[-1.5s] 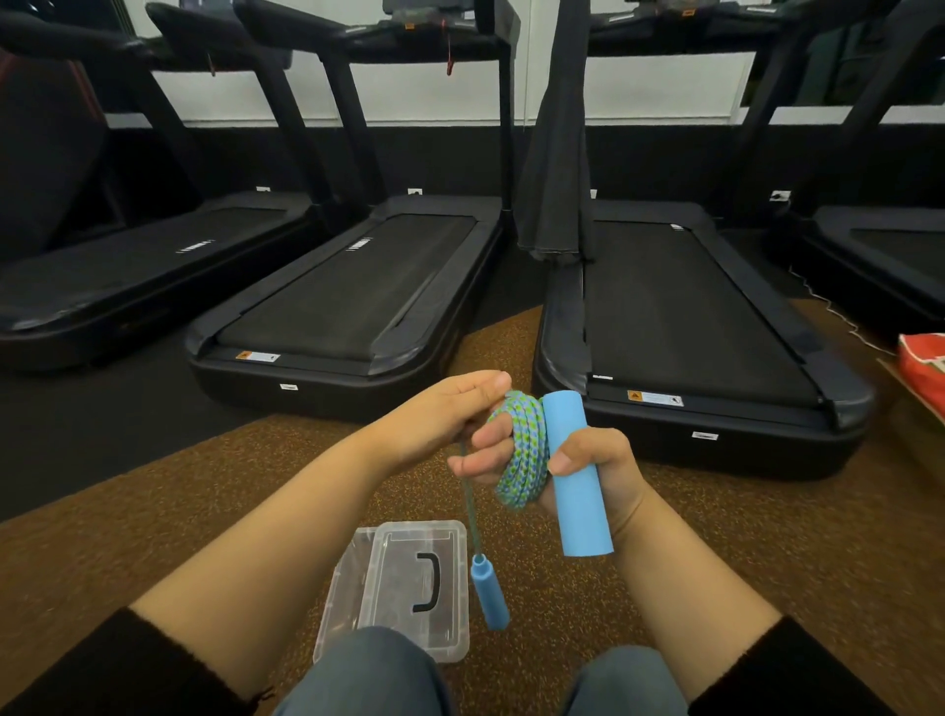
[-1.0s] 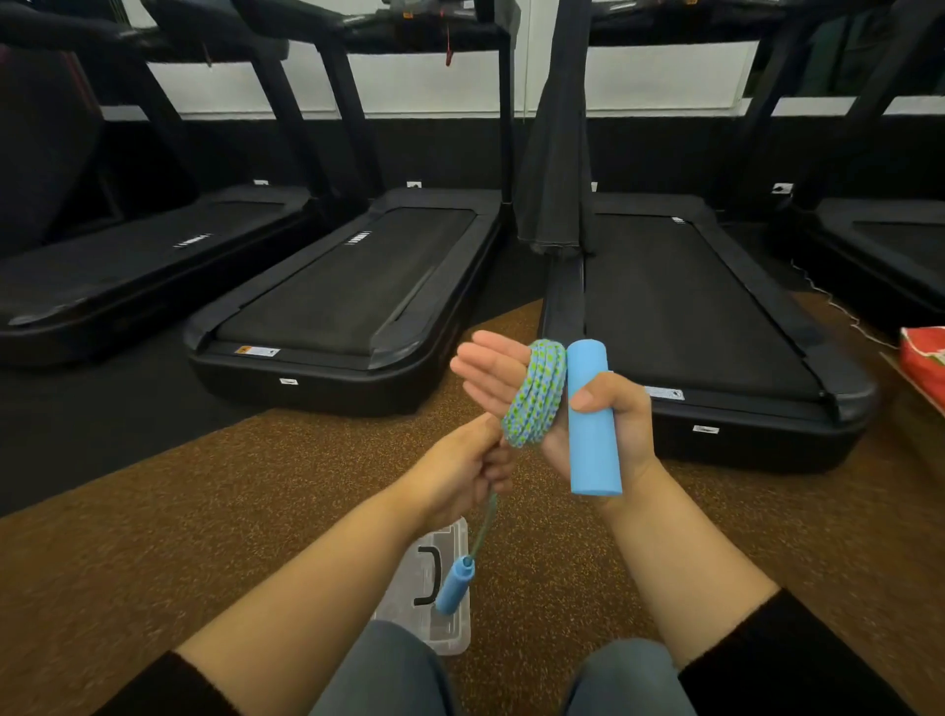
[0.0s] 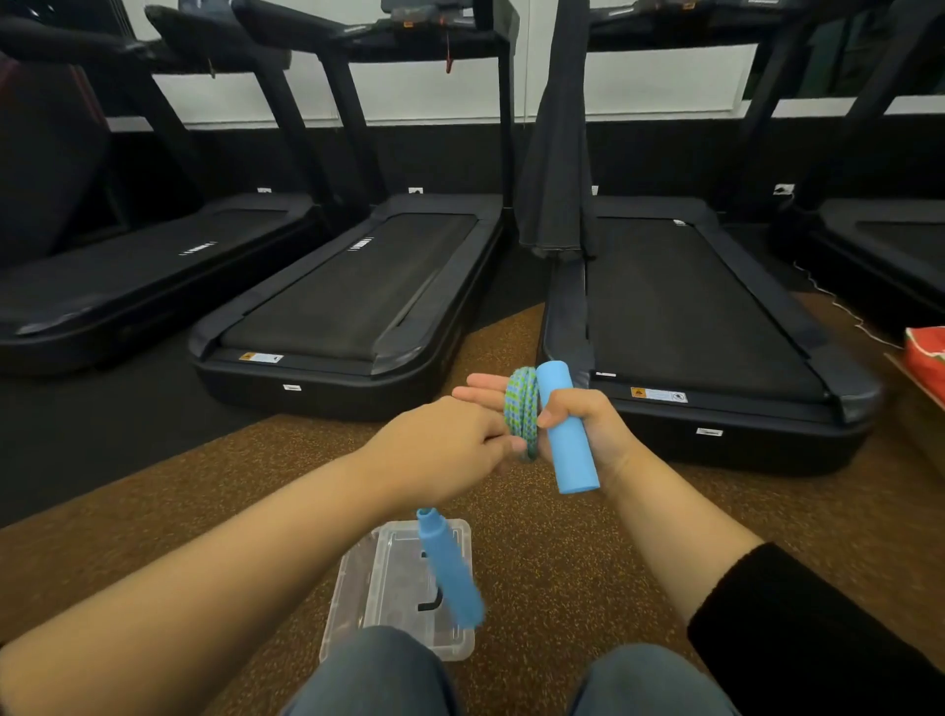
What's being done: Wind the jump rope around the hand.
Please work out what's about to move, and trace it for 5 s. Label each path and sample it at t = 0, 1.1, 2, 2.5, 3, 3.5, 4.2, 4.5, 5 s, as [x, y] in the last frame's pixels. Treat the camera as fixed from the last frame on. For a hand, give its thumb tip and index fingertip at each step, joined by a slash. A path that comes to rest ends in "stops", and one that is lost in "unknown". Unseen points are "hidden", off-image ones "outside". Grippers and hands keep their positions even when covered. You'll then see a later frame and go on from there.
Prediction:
green jump rope with blue handles: [529, 415] [500, 494] hidden hidden [522, 419] [515, 430] [510, 436] [517, 444] [526, 440]
left hand: [523, 435]/[499, 468] [505, 418]/[463, 444] unknown
right hand: [534, 427]/[467, 382] [499, 510]/[434, 497] unknown

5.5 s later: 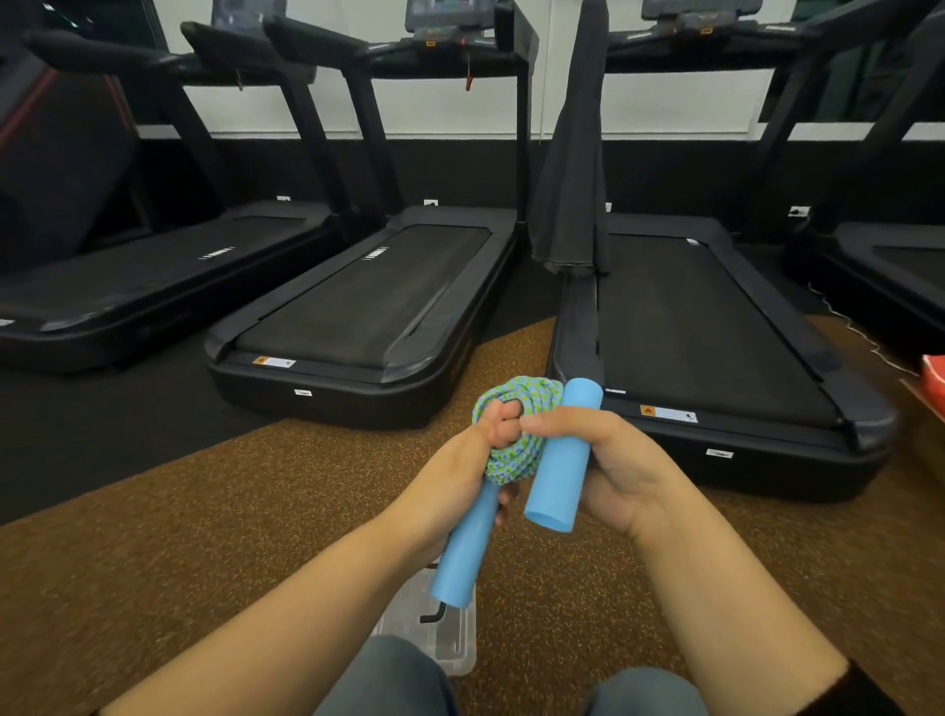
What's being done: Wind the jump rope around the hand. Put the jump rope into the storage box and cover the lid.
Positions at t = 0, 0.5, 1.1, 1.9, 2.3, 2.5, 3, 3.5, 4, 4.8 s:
green jump rope with blue handles: [520, 437] [520, 435] [526, 459] [518, 452] [511, 464] [513, 472] [518, 476] [510, 492] [492, 482] [467, 522]
clear plastic lid with black handle: [427, 610] [427, 610] [427, 610] [427, 610] [427, 610] [427, 610] [427, 610] [427, 610] [427, 610] [421, 587]
left hand: [521, 407]/[543, 425] [511, 404]/[524, 443] [530, 440]/[536, 466] [509, 438]/[510, 448] [510, 449]/[510, 460] [525, 420]/[536, 458] [524, 413]/[510, 444] [529, 443]/[513, 461] [489, 434]/[493, 453] [402, 554]/[390, 550]
right hand: [512, 447]/[490, 430] [514, 429]/[515, 418] [532, 466]/[525, 466] [535, 432]/[540, 444] [517, 458]/[520, 458] [510, 460]/[514, 460] [508, 460]/[498, 465] [488, 504]/[481, 485] [469, 489]/[470, 476] [449, 525]/[453, 518]

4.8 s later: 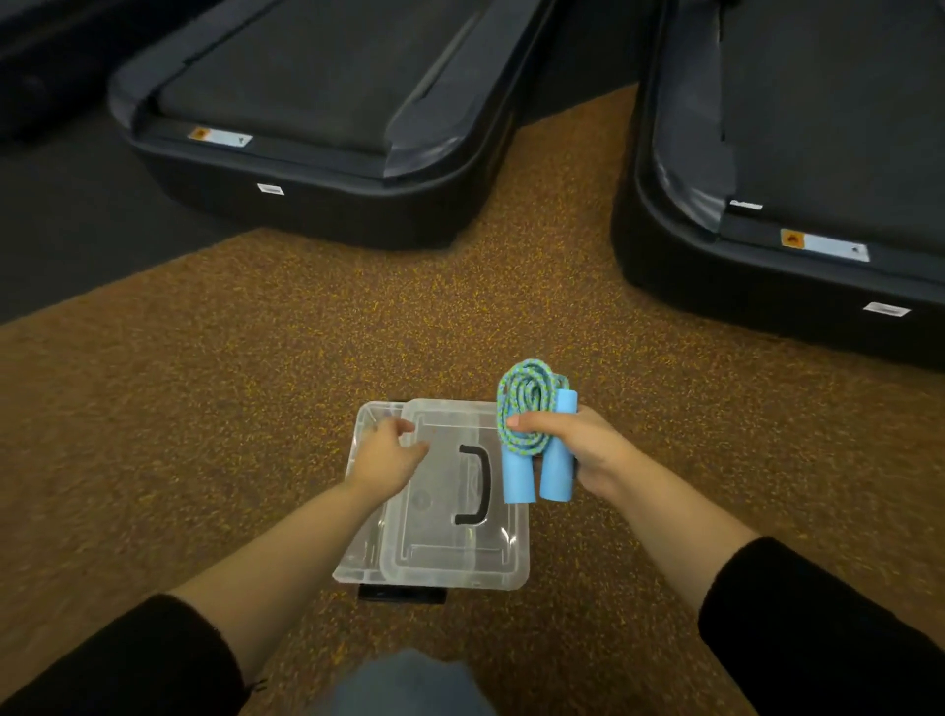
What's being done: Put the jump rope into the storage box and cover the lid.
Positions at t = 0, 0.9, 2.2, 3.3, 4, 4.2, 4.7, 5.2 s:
green jump rope with blue handles: [533, 422] [470, 419] [404, 491] [409, 491] [414, 475] [411, 477] [404, 490] [405, 494]
clear plastic lid with black handle: [456, 492] [395, 489] [279, 503] [323, 488] [315, 485] [318, 482] [316, 485] [328, 486]
left hand: [428, 442]/[410, 430] [352, 476]/[355, 472] [222, 490]/[234, 499] [270, 470]/[282, 473] [263, 469]/[276, 474] [264, 467]/[278, 472] [264, 467]/[279, 468] [278, 466]/[291, 472]
right hand: [505, 426]/[510, 413] [454, 423]/[455, 413] [392, 496]/[411, 495] [427, 500]/[418, 451] [406, 486]/[423, 469] [421, 487]/[431, 460] [417, 504]/[435, 460] [426, 473]/[432, 423]

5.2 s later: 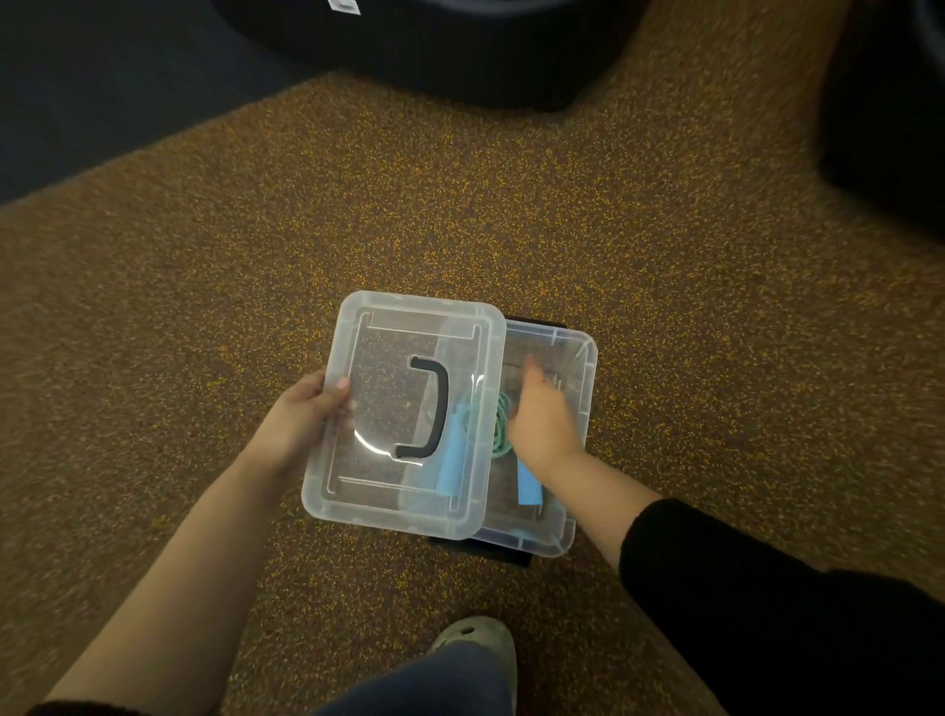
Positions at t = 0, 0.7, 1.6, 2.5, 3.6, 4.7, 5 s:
clear plastic lid with black handle: [405, 413] [500, 419] [505, 429] stops
left hand: [346, 380]/[360, 389] [428, 374]/[432, 374] [435, 396]/[416, 354] [427, 452]/[437, 475] [477, 557]/[454, 457] [484, 518]/[480, 461] [471, 501]/[481, 457]
right hand: [520, 409]/[533, 347] [558, 388]/[599, 345] [544, 399]/[592, 358] [492, 332]/[540, 333] [495, 327]/[519, 309] [533, 293]/[536, 319] [535, 296]/[534, 316]

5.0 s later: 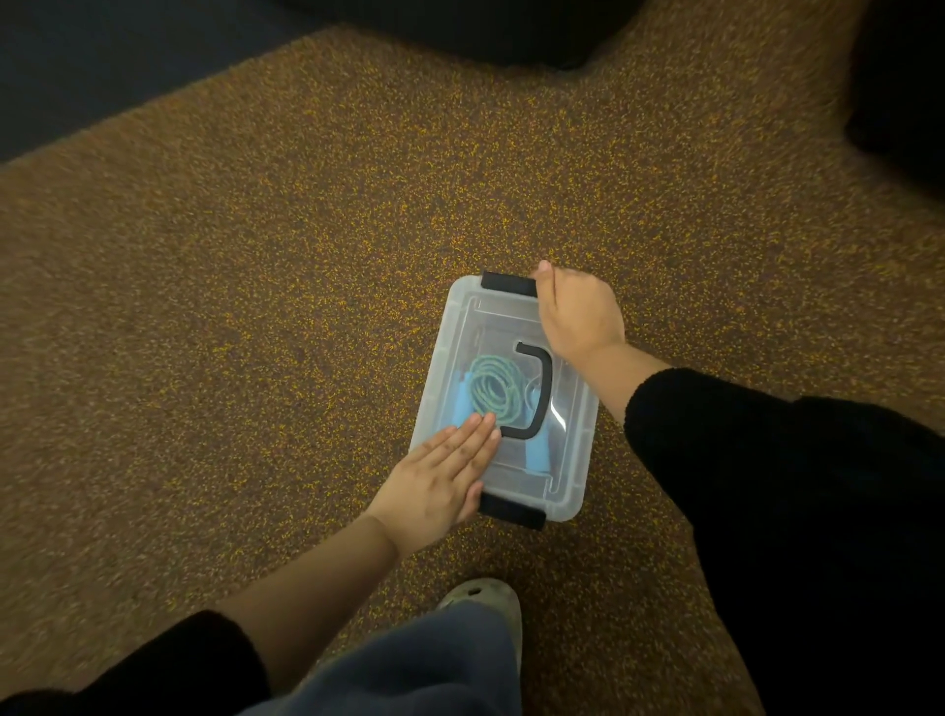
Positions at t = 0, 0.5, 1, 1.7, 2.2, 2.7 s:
green jump rope with blue handles: [498, 394] [498, 394] [498, 394] [574, 301] [668, 286] [674, 292]
clear plastic lid with black handle: [512, 396] [512, 396] [512, 396] [595, 296] [686, 281] [691, 283]
clear plastic storage box with black latches: [509, 404] [509, 404] [509, 404] [589, 307] [677, 291] [682, 293]
left hand: [480, 466]/[490, 423] [481, 462]/[489, 427] [491, 481]/[492, 427] [490, 332]/[470, 240] [600, 233]/[562, 201] [599, 236]/[570, 196]
right hand: [547, 260]/[545, 283] [546, 262]/[547, 286] [529, 271]/[541, 284] [684, 217]/[698, 252] [809, 248]/[804, 285] [799, 266]/[838, 226]

